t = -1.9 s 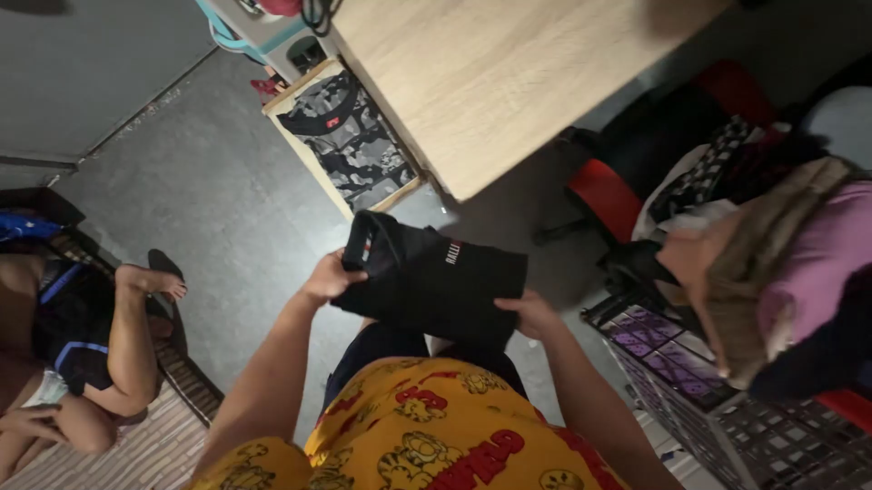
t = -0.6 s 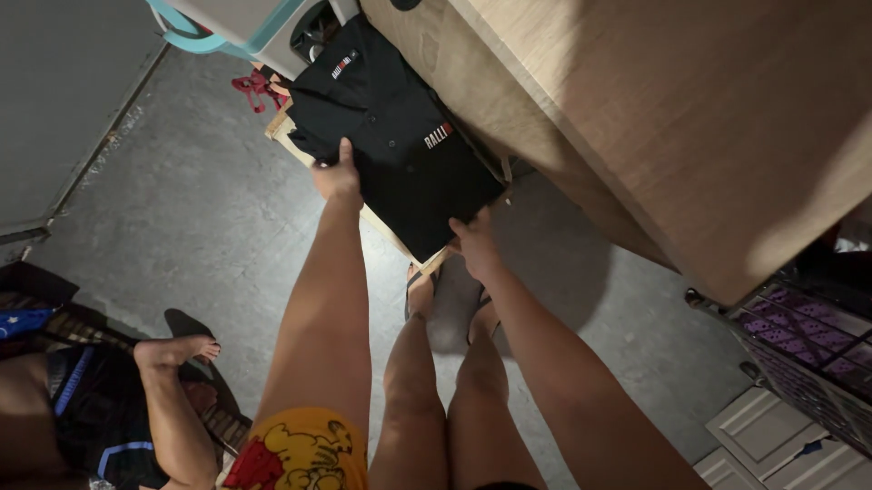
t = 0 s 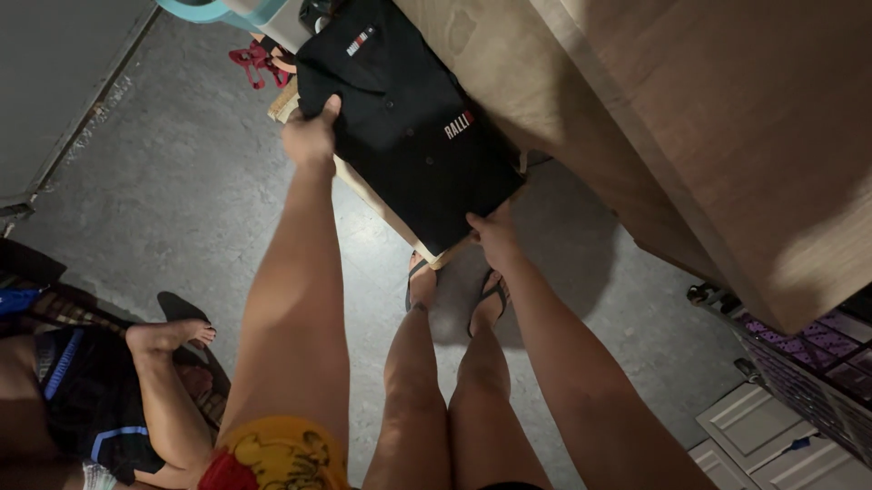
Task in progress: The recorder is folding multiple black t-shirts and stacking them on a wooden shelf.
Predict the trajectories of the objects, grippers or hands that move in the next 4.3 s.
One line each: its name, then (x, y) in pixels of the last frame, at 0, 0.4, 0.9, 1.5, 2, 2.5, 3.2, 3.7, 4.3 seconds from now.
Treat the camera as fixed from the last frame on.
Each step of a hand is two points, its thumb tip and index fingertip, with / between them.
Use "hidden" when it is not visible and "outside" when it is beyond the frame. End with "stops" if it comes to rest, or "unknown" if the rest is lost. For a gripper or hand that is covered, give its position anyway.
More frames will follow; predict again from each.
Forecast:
folded black shirt with Ralliart logo: (405, 125) (399, 133) (400, 149) (555, 347) stops
left hand: (338, 99)/(321, 106) (327, 118)/(297, 133) (458, 221)/(442, 161) (686, 367)/(683, 339) (776, 359)/(770, 333) outside outside outside outside
right hand: (467, 215)/(487, 185) (465, 215)/(495, 184) (491, 262)/(525, 239) (788, 361)/(791, 340) outside outside outside outside outside

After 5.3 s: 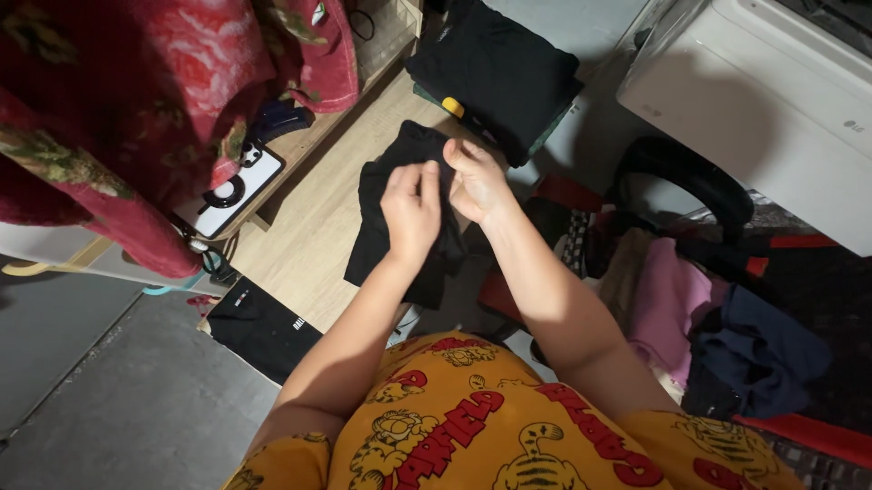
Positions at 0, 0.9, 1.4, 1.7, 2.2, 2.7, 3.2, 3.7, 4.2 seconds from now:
black t-shirt with pink stripes: (395, 218) (415, 222) (530, 185) (502, 169) (420, 174) (397, 186) (352, 210) (352, 199) (376, 198)
left hand: (441, 168)/(432, 168) (522, 217)/(525, 199) (458, 252)/(459, 224) (379, 230)/(363, 203) (287, 229)/(273, 163) unknown
right hand: (454, 140)/(448, 144) (529, 156)/(490, 173) (598, 94)/(590, 61) unknown

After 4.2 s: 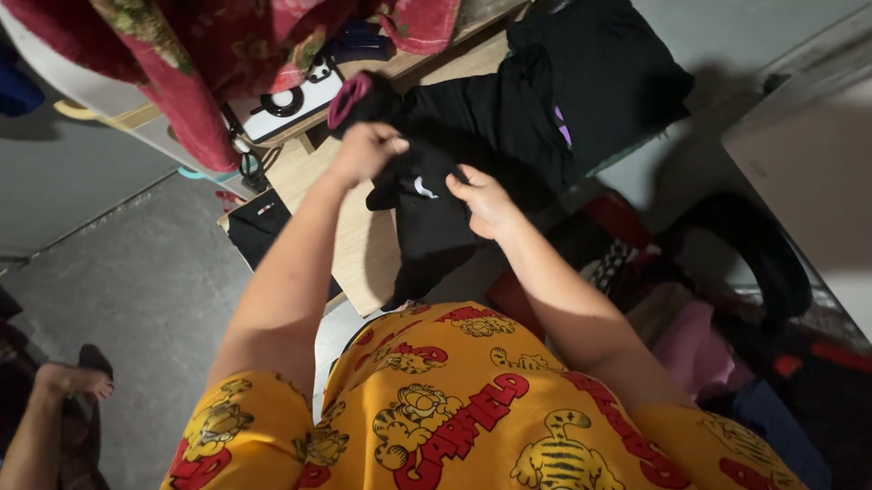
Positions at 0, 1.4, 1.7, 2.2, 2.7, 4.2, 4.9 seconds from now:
black t-shirt with pink stripes: (450, 170) (486, 181) (472, 174) (475, 173) (475, 173) (467, 168) (464, 163)
left hand: (404, 148)/(398, 139) (414, 196)/(454, 132) (424, 186)/(415, 167) (412, 189)/(413, 188) (416, 189)/(419, 189) (410, 185)/(407, 187) (397, 187)/(401, 194)
right hand: (449, 177)/(441, 173) (441, 224)/(448, 193) (427, 221)/(438, 204) (433, 201)/(438, 194) (426, 199)/(429, 192) (411, 193)/(415, 187) (400, 191)/(411, 190)

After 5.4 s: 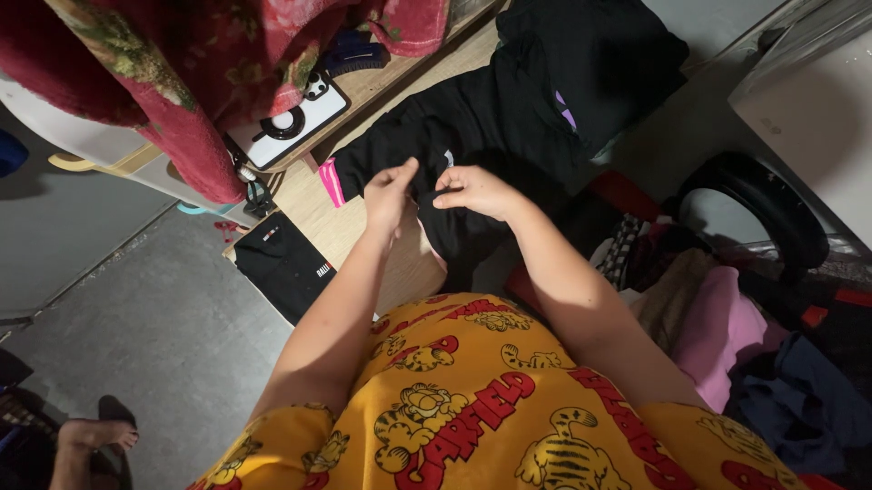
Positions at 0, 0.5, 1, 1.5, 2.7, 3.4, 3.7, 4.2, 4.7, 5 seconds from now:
left hand: (409, 163)/(409, 175) (410, 158)/(411, 156) (433, 159)/(436, 155) (434, 158)/(434, 154) (430, 169)/(424, 145) (421, 162)/(415, 139) (415, 163)/(400, 143) (425, 164)/(402, 150) (435, 175)/(414, 148) (431, 166)/(401, 153)
right hand: (437, 207)/(435, 195) (463, 195)/(463, 192) (445, 167)/(448, 161) (439, 166)/(448, 157) (428, 175)/(439, 175) (427, 169)/(436, 168) (426, 172)/(434, 169) (438, 158)/(445, 157) (448, 159)/(447, 155) (444, 163)/(453, 157)

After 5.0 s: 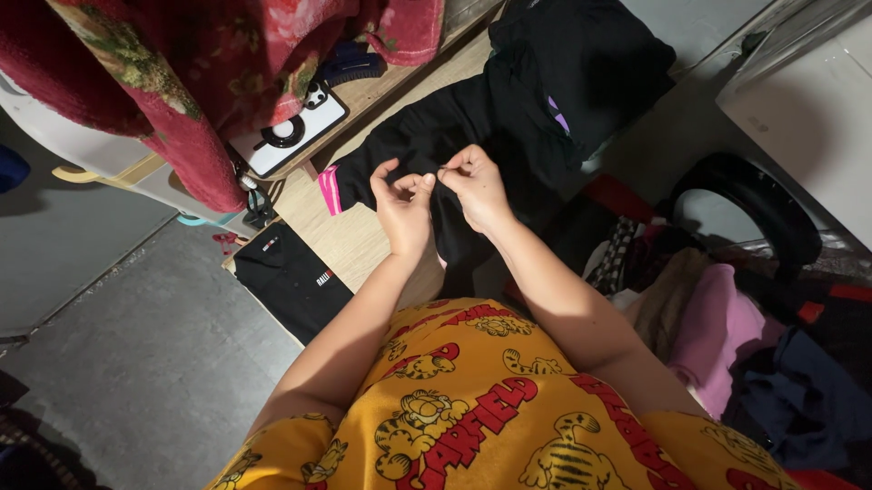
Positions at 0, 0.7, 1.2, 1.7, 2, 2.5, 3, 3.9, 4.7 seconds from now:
black t-shirt with pink stripes: (469, 144) (468, 152) (467, 161) (459, 168) (465, 174) (466, 166) (486, 158) (519, 147) (503, 147)
left hand: (429, 176)/(399, 164) (408, 142)/(410, 165) (412, 127)/(419, 138) (396, 159)/(373, 154) (389, 108)/(389, 97) (377, 93)/(374, 82) (421, 85)/(408, 99) (453, 63)/(426, 26) (392, 125)/(392, 108)
right hand: (441, 172)/(450, 166) (442, 193)/(450, 176) (458, 197)/(476, 177) (511, 165)/(506, 136) (521, 145)/(525, 129) (525, 156)/(522, 141) (573, 106)/(576, 95) (619, 66)/(597, 61) (596, 84)/(583, 72)

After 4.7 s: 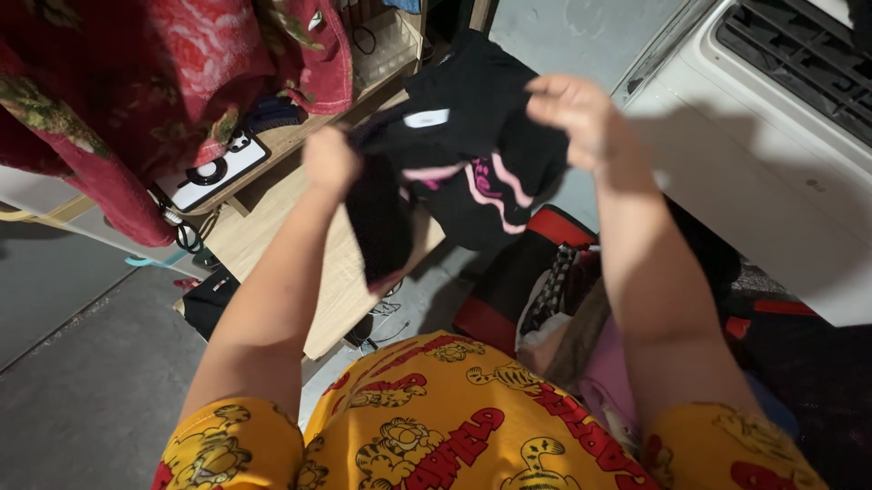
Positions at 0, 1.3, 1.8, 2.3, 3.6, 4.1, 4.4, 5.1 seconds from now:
black t-shirt with pink stripes: (456, 170) (357, 196) (338, 210) (362, 215) (362, 239) (360, 221) (357, 214) (352, 209)
left hand: (352, 154)/(352, 137) (284, 318)/(302, 298) (230, 219)/(172, 212) (269, 208)/(252, 222) (251, 272)/(223, 252) (273, 247)/(241, 227) (340, 286)/(309, 245) (350, 295)/(328, 256)
right hand: (531, 112)/(520, 103) (460, 172)/(466, 165) (407, 123)/(427, 103) (431, 67)/(448, 61) (433, 145)/(423, 124) (413, 113)/(410, 93) (357, 285)/(324, 261) (355, 258)/(336, 233)

